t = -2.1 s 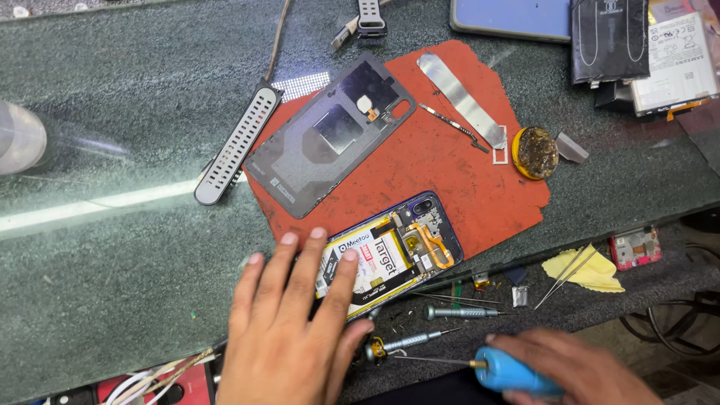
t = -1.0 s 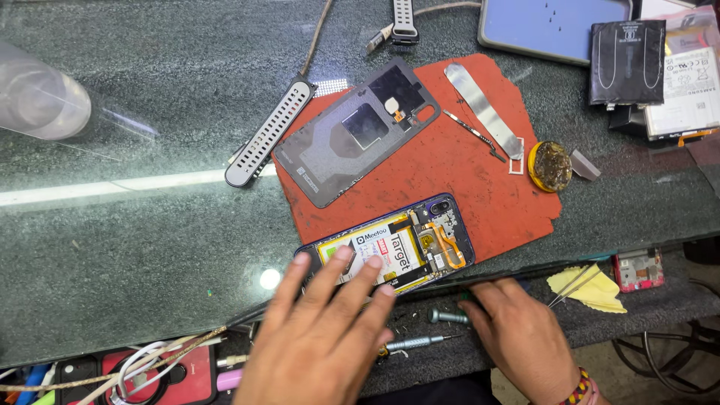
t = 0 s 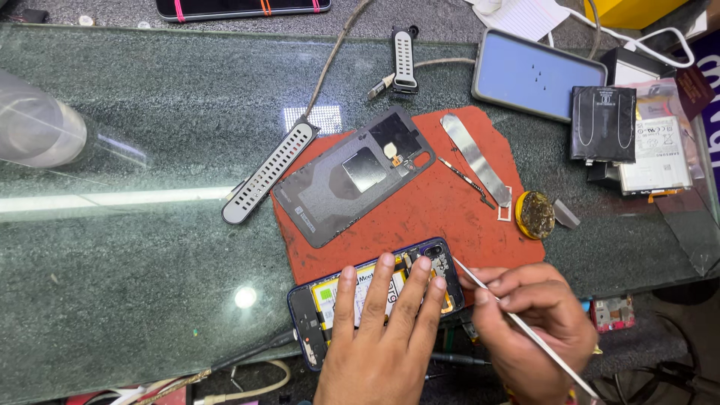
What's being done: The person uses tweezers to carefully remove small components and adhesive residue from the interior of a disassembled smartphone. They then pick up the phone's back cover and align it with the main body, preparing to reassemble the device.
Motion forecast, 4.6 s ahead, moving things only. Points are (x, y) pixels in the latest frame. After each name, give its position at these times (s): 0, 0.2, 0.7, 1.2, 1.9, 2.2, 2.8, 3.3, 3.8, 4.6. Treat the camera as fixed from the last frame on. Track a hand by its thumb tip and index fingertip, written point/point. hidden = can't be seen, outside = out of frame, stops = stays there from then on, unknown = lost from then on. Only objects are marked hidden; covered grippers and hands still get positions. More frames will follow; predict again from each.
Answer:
metal tweezers: (525, 327) (512, 321) (500, 312) (493, 318) (491, 325) (498, 351) (492, 349) (490, 353) (483, 345) (510, 368)
right hand: (481, 293)/(505, 300) (472, 283)/(494, 298) (465, 280)/(486, 292) (461, 282)/(483, 299) (461, 286)/(480, 303) (475, 318)/(495, 341) (465, 313)/(487, 333) (465, 315)/(484, 333) (453, 312)/(473, 325) (479, 336)/(505, 360)

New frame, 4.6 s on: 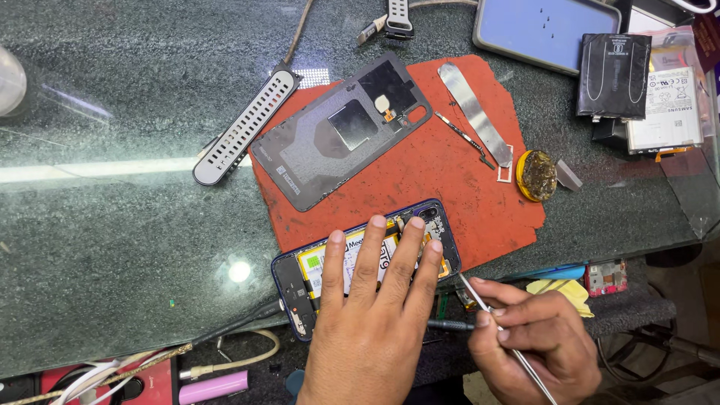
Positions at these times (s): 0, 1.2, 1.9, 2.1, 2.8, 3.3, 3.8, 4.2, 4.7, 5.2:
metal tweezers: (512, 345) (535, 310) (416, 372) (396, 385) (391, 385) (389, 374) (390, 385) (358, 366) (370, 365) (359, 363)
left hand: (423, 302)/(429, 244) (370, 337)/(365, 257) (324, 360)/(277, 262) (320, 358)/(270, 258) (326, 346)/(274, 271) (333, 343)/(275, 265) (339, 346)/(275, 268) (323, 353)/(273, 269) (330, 350)/(263, 267) (322, 348)/(257, 265)
right hand: (477, 310)/(503, 335) (502, 313)/(534, 294) (373, 366)/(409, 368) (353, 376)/(387, 381) (360, 370)/(393, 384) (358, 370)/(386, 375) (358, 367)/(391, 378) (312, 337)/(341, 356) (325, 343)/(358, 358) (318, 338)/(348, 356)

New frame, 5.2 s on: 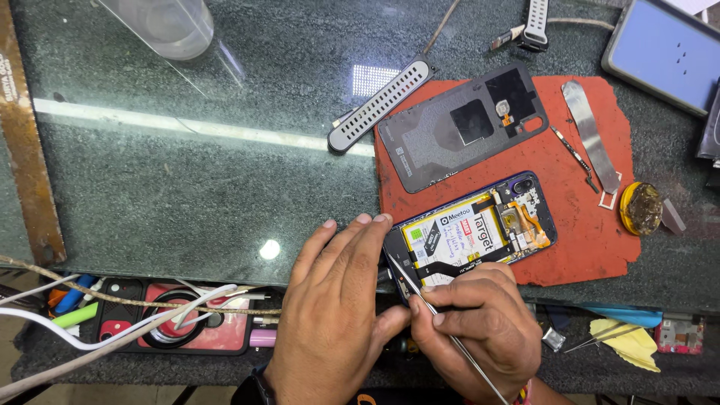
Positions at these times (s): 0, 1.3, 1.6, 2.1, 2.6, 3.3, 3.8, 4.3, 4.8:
opened smartphone with exposed battery: (469, 235) (453, 279) stops
metal tweezers: (448, 331) (541, 291) (537, 292) (497, 284) (532, 293) (547, 298) (550, 283) (532, 291) (534, 300)
left hand: (408, 312)/(380, 219) (426, 316)/(429, 266) stops
right hand: (409, 301)/(442, 321) (491, 277)/(528, 287) (481, 276)/(517, 278) (456, 278)/(480, 278) (478, 280)/(509, 281) (490, 282)/(522, 284) (498, 276)/(526, 279) (483, 272)/(517, 278) (487, 290)/(506, 286)

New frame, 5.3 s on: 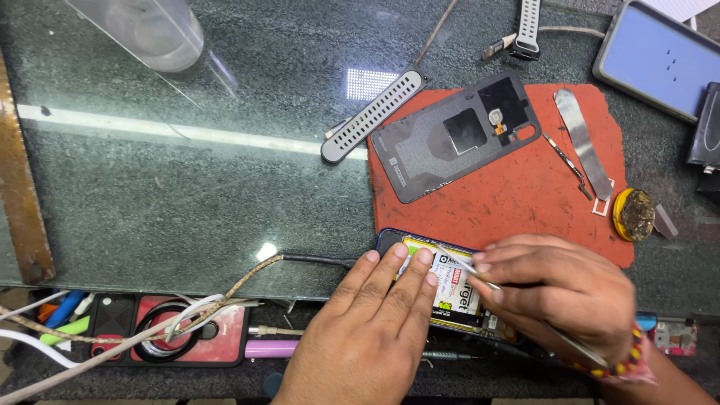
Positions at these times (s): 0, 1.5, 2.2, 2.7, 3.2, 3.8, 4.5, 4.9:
metal tweezers: (522, 306) (570, 318) (580, 298) (573, 304) (563, 313) (559, 306) (551, 299) (558, 298)
right hand: (473, 295)/(497, 293) (516, 299)/(546, 301) (524, 283)/(558, 287) (512, 286)/(547, 288) (504, 292)/(536, 296) (505, 289)/(537, 293) (503, 282)/(534, 286) (506, 281)/(540, 285)

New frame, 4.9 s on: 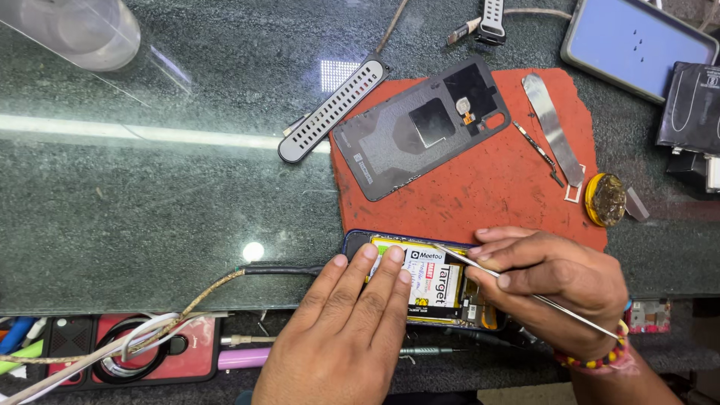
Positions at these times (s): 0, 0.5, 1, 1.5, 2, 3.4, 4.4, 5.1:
metal tweezers: (526, 291) (525, 293) (543, 295) (520, 298) (533, 298) (481, 257) (473, 258) (573, 298)
right hand: (477, 277)/(509, 280) (478, 280)/(510, 283) (483, 275)/(519, 281) (472, 279)/(506, 285) (477, 279)/(508, 284) (447, 263)/(443, 243) (442, 258)/(439, 243) (514, 276)/(542, 282)

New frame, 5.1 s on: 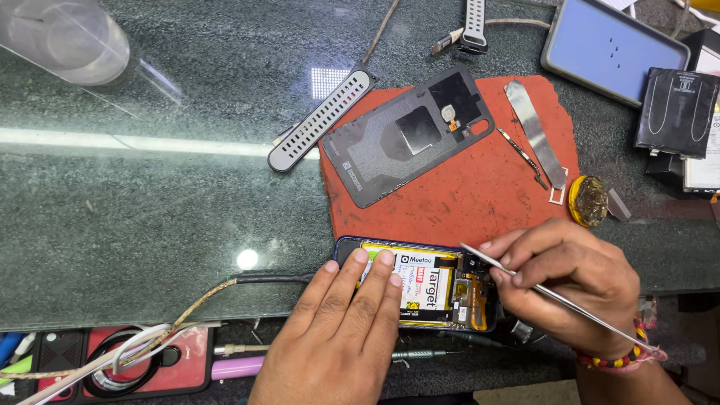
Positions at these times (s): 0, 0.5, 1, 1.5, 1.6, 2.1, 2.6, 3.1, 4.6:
metal tweezers: (557, 297) (567, 292) (540, 291) (543, 291) (545, 287) (553, 286) (518, 291) (524, 288) (478, 282)
right hand: (500, 277)/(526, 282) (506, 278)/(536, 286) (486, 282)/(510, 278) (488, 280)/(517, 281) (489, 278)/(517, 279) (494, 279)/(517, 276) (465, 283)/(491, 280) (471, 281)/(498, 279) (427, 280)/(444, 272)

